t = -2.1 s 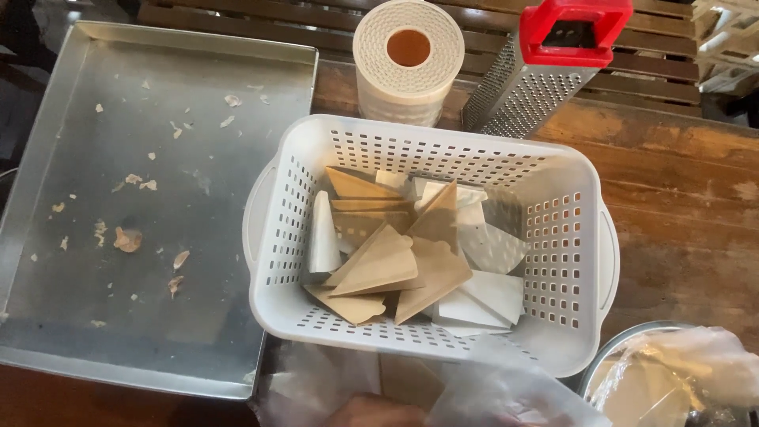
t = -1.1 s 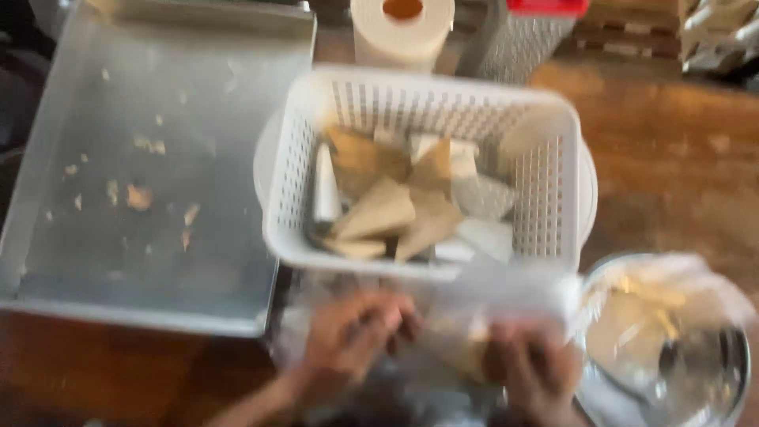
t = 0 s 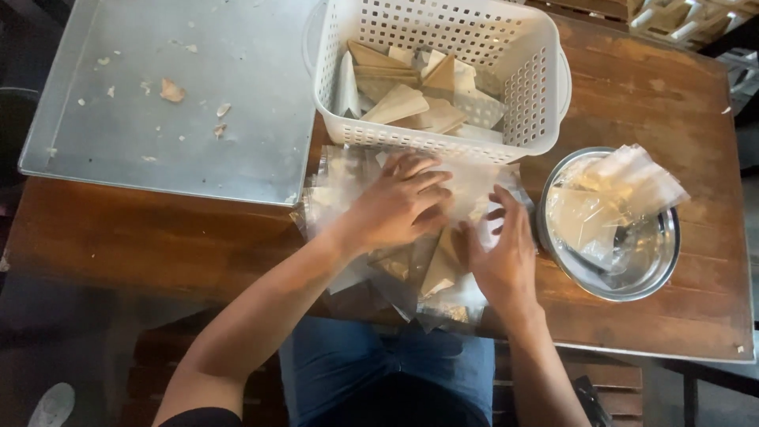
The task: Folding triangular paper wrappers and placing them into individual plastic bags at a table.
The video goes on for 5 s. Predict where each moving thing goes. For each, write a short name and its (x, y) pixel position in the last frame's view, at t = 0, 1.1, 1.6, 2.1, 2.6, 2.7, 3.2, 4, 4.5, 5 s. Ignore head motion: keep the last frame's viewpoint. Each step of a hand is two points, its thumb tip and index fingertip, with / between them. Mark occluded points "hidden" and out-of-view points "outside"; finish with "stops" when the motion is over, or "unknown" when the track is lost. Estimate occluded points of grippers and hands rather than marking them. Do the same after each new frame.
clear plastic bag: hidden hidden hidden hidden (621, 170) (621, 170) (625, 174) (497, 174) (453, 222) (444, 236)
left hand: (447, 219)/(445, 196) (445, 211)/(449, 202) (443, 211)/(449, 204) (445, 213)/(448, 206) (443, 212)/(448, 207) (444, 212)/(449, 206) (444, 212)/(449, 208) (430, 196)/(462, 217) (450, 227)/(452, 229) (452, 212)/(450, 229)
right hand: (466, 220)/(500, 188) (623, 217)/(625, 203) (618, 185)/(621, 159) (612, 188)/(613, 184) (610, 192)/(612, 168) (609, 191)/(608, 184) (652, 165)/(650, 169) (454, 261)/(442, 259) (464, 219)/(508, 164) (485, 212)/(486, 232)

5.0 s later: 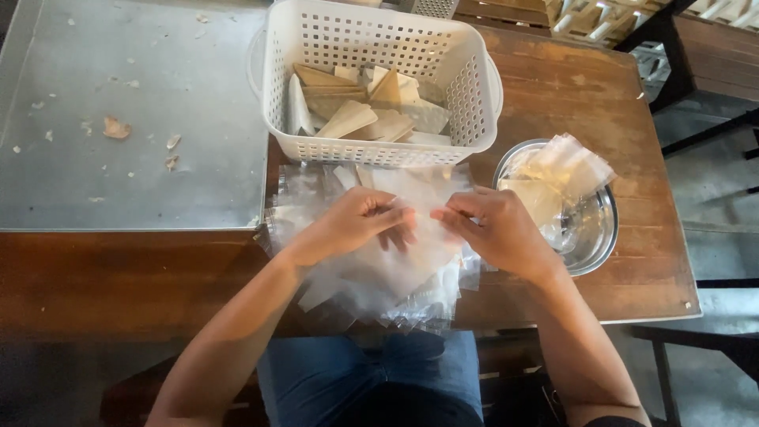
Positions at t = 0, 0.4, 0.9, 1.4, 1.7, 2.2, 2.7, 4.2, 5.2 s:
clear plastic bag: (409, 237) (412, 237) (407, 239) (396, 234) (388, 233) (399, 235) (399, 236) (398, 222) (407, 221)
brown triangular paper wrapper: (350, 119) (350, 119) (350, 119) (347, 115) (408, 79) (420, 169) (425, 163) (406, 188) (405, 208)
left hand: (413, 213)/(414, 230) (417, 226)/(416, 226) (412, 217)/(412, 214) (408, 212)/(407, 208) (402, 206)/(404, 206) (410, 212)/(410, 205) (416, 215)/(413, 210) (399, 176)/(414, 175) (394, 179)/(408, 187)
right hand: (443, 210)/(447, 228) (442, 218)/(441, 206) (430, 129)/(421, 124) (367, 118)/(363, 112) (423, 77)/(447, 56) (432, 183)/(437, 172) (439, 177)/(442, 172) (437, 186)/(429, 180) (436, 194)/(444, 197)

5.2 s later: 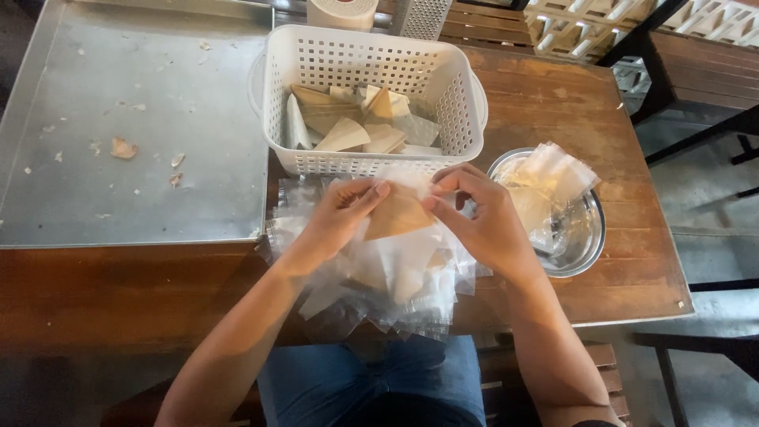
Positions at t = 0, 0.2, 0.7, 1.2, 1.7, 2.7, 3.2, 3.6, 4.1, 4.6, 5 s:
clear plastic bag: (401, 225) (412, 214) (432, 205) (426, 217) (414, 223) (421, 224) (421, 224) (421, 224) (421, 224) hidden hidden
brown triangular paper wrapper: (398, 213) (406, 210) (414, 222) (403, 238) (396, 238) (405, 246) (405, 246) (405, 246) (405, 246) hidden hidden
clear plastic bag: hidden hidden hidden hidden hidden (543, 163) (543, 163) (545, 163) (576, 170) (428, 215) (397, 213)
left hand: (387, 186)/(401, 194) (381, 185)/(400, 188) (392, 197)/(407, 200) (406, 232)/(404, 227) (409, 224)/(408, 192) (406, 230)/(409, 228) (406, 231)/(407, 229) (407, 232)/(409, 229) (412, 233)/(417, 227) (393, 200)/(429, 215) (404, 214)/(402, 217)
right hand: (427, 199)/(435, 202) (441, 186)/(446, 190) (492, 167)/(487, 172) (470, 194)/(491, 158) (412, 237)/(407, 209) (549, 180)/(560, 158) (544, 185)/(554, 181) (553, 179)/(551, 173) (621, 147)/(619, 165) (401, 259)/(399, 256) (401, 260)/(410, 241)

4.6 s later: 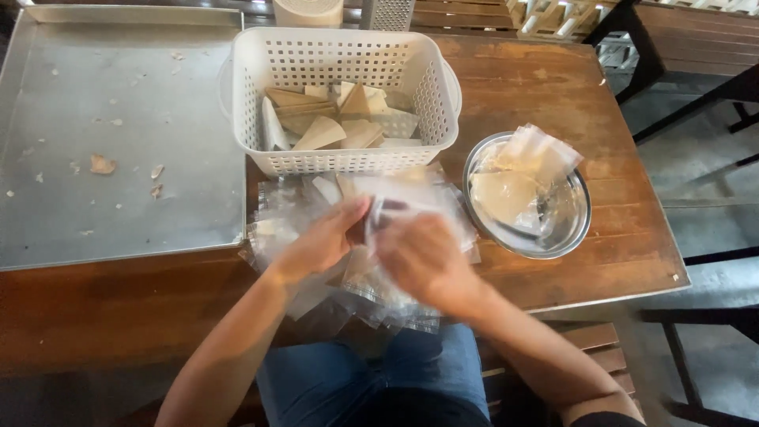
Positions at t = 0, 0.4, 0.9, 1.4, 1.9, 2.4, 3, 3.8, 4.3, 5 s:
clear plastic bag: (403, 208) (373, 208) (391, 231) (390, 231) (390, 232) (389, 229) (390, 235) (385, 238) (375, 236) (366, 237)
left hand: (367, 195)/(406, 208) (380, 209)/(378, 212) (382, 214)/(386, 218) (384, 209)/(390, 213) (390, 218)/(395, 216) (385, 206)/(385, 207) (383, 205)/(386, 208) (385, 208)/(386, 204) (381, 211)/(383, 201) (382, 212)/(381, 200)
right hand: (380, 254)/(379, 251) (380, 255)/(387, 235) (419, 195)/(434, 221) (419, 203)/(411, 202) (408, 214)/(407, 213) (439, 224)/(411, 218) (441, 208)/(414, 208) (432, 257)/(380, 267) (380, 113)/(373, 106) (338, 143)/(327, 124)

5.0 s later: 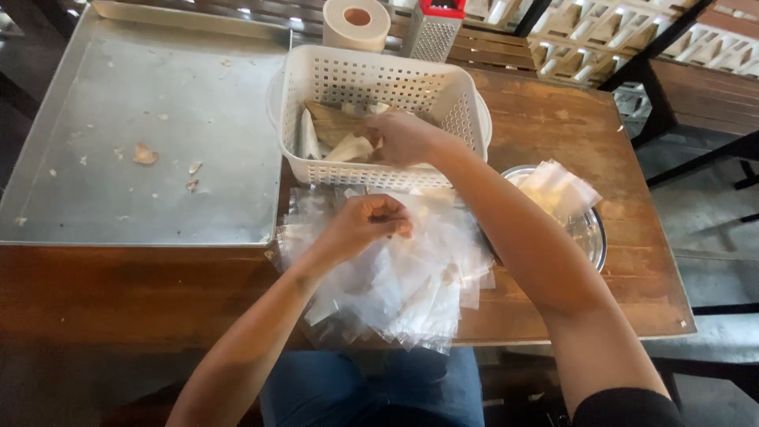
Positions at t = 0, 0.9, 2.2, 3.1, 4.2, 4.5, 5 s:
clear plastic bag: (391, 251) (402, 251) (404, 256) (412, 245) (407, 232) (432, 205) (430, 226)
brown triangular paper wrapper: (351, 147) (452, 107) (466, 189) (422, 219) (404, 229) (420, 229) (412, 249)
left hand: (410, 229)/(409, 218) (410, 227)/(413, 220) (410, 223)/(408, 211) (409, 205)/(414, 208) (401, 211)/(402, 214) (407, 215)/(411, 219) (408, 225)/(404, 229)
right hand: (370, 159)/(360, 140) (475, 111)/(489, 87) (483, 190)/(489, 156) (449, 202)/(442, 195) (434, 200)/(435, 199) (471, 175)/(475, 178) (486, 197)/(488, 170)

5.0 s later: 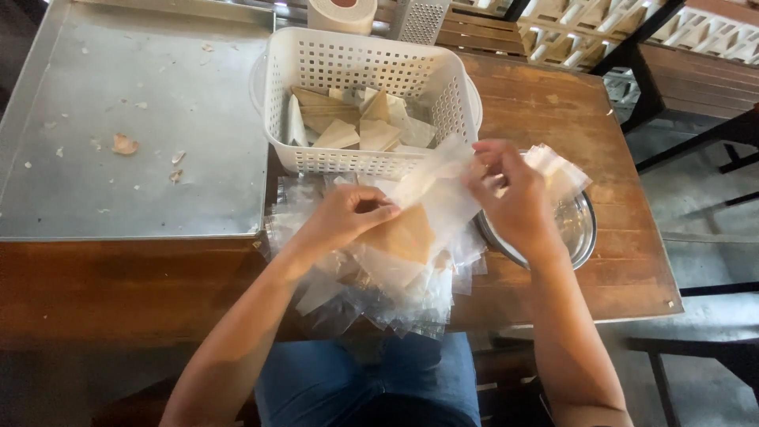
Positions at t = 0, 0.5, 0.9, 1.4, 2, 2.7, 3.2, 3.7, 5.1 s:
clear plastic bag: (421, 211) (406, 220) (421, 218) stops
left hand: (399, 210)/(395, 214) (398, 209)/(398, 193) (401, 227)/(402, 215) stops
right hand: (476, 180)/(479, 153) (406, 248)/(403, 220) (526, 175)/(529, 160) (543, 174)/(552, 157) (547, 174)/(558, 163) (549, 177)/(555, 175) (545, 178)/(554, 167) (544, 176)/(552, 164) (541, 180)/(549, 175)

